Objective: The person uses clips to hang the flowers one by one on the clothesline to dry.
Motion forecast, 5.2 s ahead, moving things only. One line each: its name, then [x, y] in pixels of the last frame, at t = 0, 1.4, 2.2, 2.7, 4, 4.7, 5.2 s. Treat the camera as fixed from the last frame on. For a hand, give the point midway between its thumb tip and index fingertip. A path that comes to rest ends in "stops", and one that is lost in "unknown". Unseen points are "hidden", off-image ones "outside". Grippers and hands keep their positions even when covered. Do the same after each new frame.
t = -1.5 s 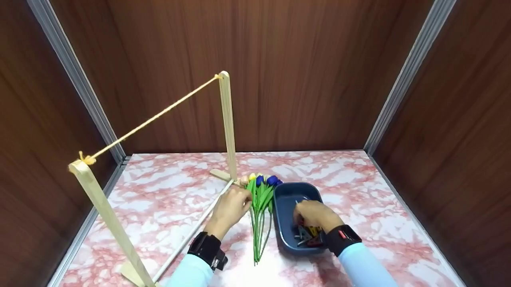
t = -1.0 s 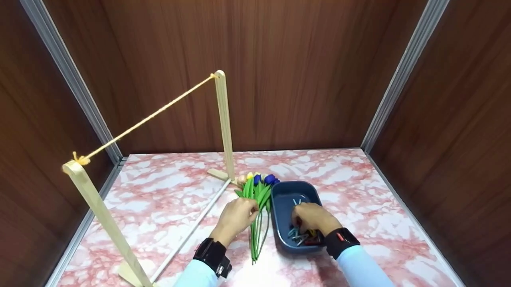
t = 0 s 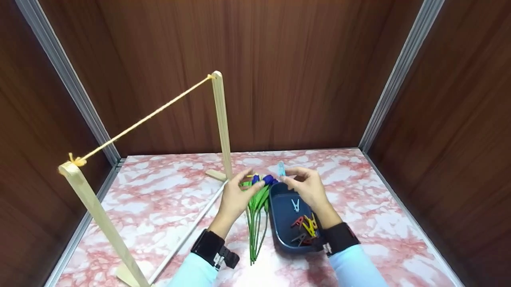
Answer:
light blue clothespin: [282, 171] [259, 163] [256, 163] [249, 165] [245, 167] [238, 142] [191, 98]
blue artificial tulip: [263, 199] hidden hidden hidden hidden [248, 170] [216, 149]
left hand: [262, 173] [265, 161] [263, 156] [255, 155] [251, 155] [244, 130] [195, 79]
right hand: [285, 173] [264, 170] [260, 166] [259, 195] [254, 204] [246, 158] [221, 144]

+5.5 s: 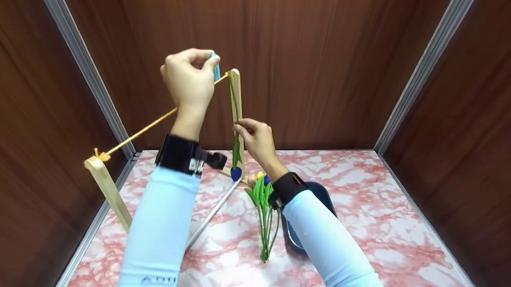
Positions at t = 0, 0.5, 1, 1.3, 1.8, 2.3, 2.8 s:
light blue clothespin: [216, 68] [221, 62] [221, 64] [223, 67] [225, 71] [223, 71] [225, 76]
blue artificial tulip: [236, 134] [232, 125] [230, 114] [228, 111] [227, 112] [227, 109] [228, 106]
left hand: [221, 51] [222, 48] [223, 51] [225, 54] [225, 59] [224, 63] [225, 66]
right hand: [238, 123] [233, 115] [231, 104] [228, 102] stops

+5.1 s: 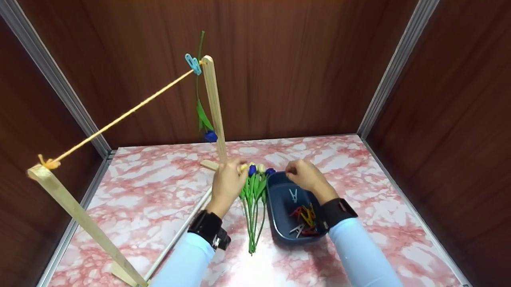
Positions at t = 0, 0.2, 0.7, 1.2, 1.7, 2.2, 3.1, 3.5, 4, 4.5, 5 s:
light blue clothespin: [293, 195] [293, 195] [293, 194] [291, 199] [292, 188] [292, 169] [262, 159] [254, 159] [253, 159] stops
left hand: [251, 162] [257, 174] [256, 182] [256, 181] [252, 178] [251, 173] [259, 153] [259, 154] [260, 155] [258, 157] [256, 156]
right hand: [289, 172] [296, 185] [300, 192] [301, 196] [299, 187] [295, 168] [265, 157] [260, 162] [259, 162] [257, 162] [255, 162]

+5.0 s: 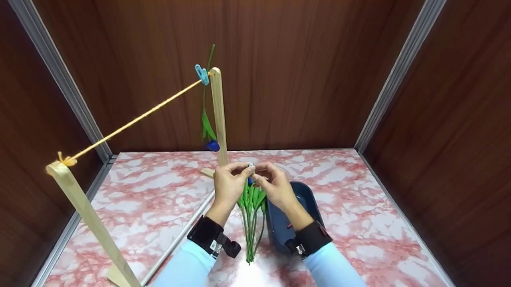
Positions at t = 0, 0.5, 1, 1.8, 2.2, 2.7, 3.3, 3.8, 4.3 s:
light blue clothespin: [251, 167] [247, 166] [238, 164] [234, 161] [230, 152] [226, 123] [197, 72] [189, 69] [191, 73]
pale pink artificial tulip: [245, 209] [245, 209] [245, 209] [241, 205] [234, 190] [241, 155] [231, 129] [216, 115] [201, 111]
left hand: [257, 164] [253, 161] [243, 152] [239, 149] [235, 140] [231, 109] [201, 58] [191, 52] [192, 57]
right hand: [255, 170] [255, 170] [253, 203] [246, 215] [239, 192] [243, 153] [233, 126] [217, 112] [204, 109]

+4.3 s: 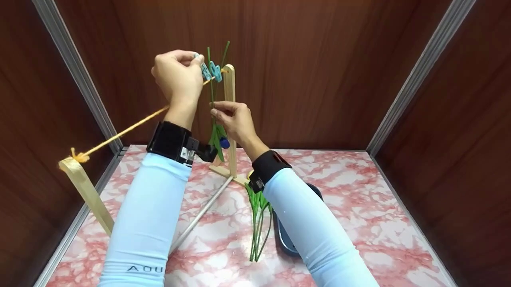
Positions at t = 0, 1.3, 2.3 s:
light blue clothespin: [204, 69] [207, 83] [206, 83]
left hand: [206, 53] [207, 72] [206, 74]

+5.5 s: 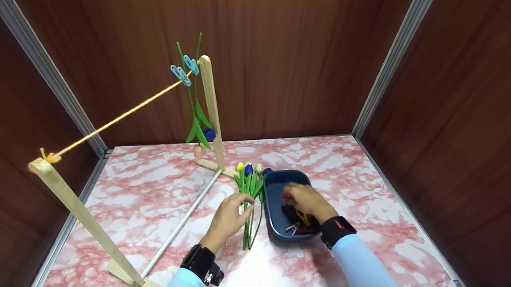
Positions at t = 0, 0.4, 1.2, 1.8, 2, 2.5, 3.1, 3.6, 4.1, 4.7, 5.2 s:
red clothespin: [287, 200] [289, 174] [264, 160] [252, 163] [248, 167] [243, 169] [233, 164] [231, 165] [225, 163] [213, 145] [205, 119]
blue artificial tulip: [261, 199] [261, 199] [261, 199] [261, 199] [261, 199] [261, 199] [261, 199] [258, 199] [258, 195] [258, 152] [243, 132]
left hand: [257, 202] [254, 186] [264, 158] [257, 160] [254, 164] [250, 167] [240, 160] [238, 160] [230, 154] [218, 137] [211, 109]
right hand: [289, 197] [291, 172] [268, 164] [257, 167] [255, 170] [249, 174] [257, 196] [256, 196] [257, 193] [259, 146] [248, 132]

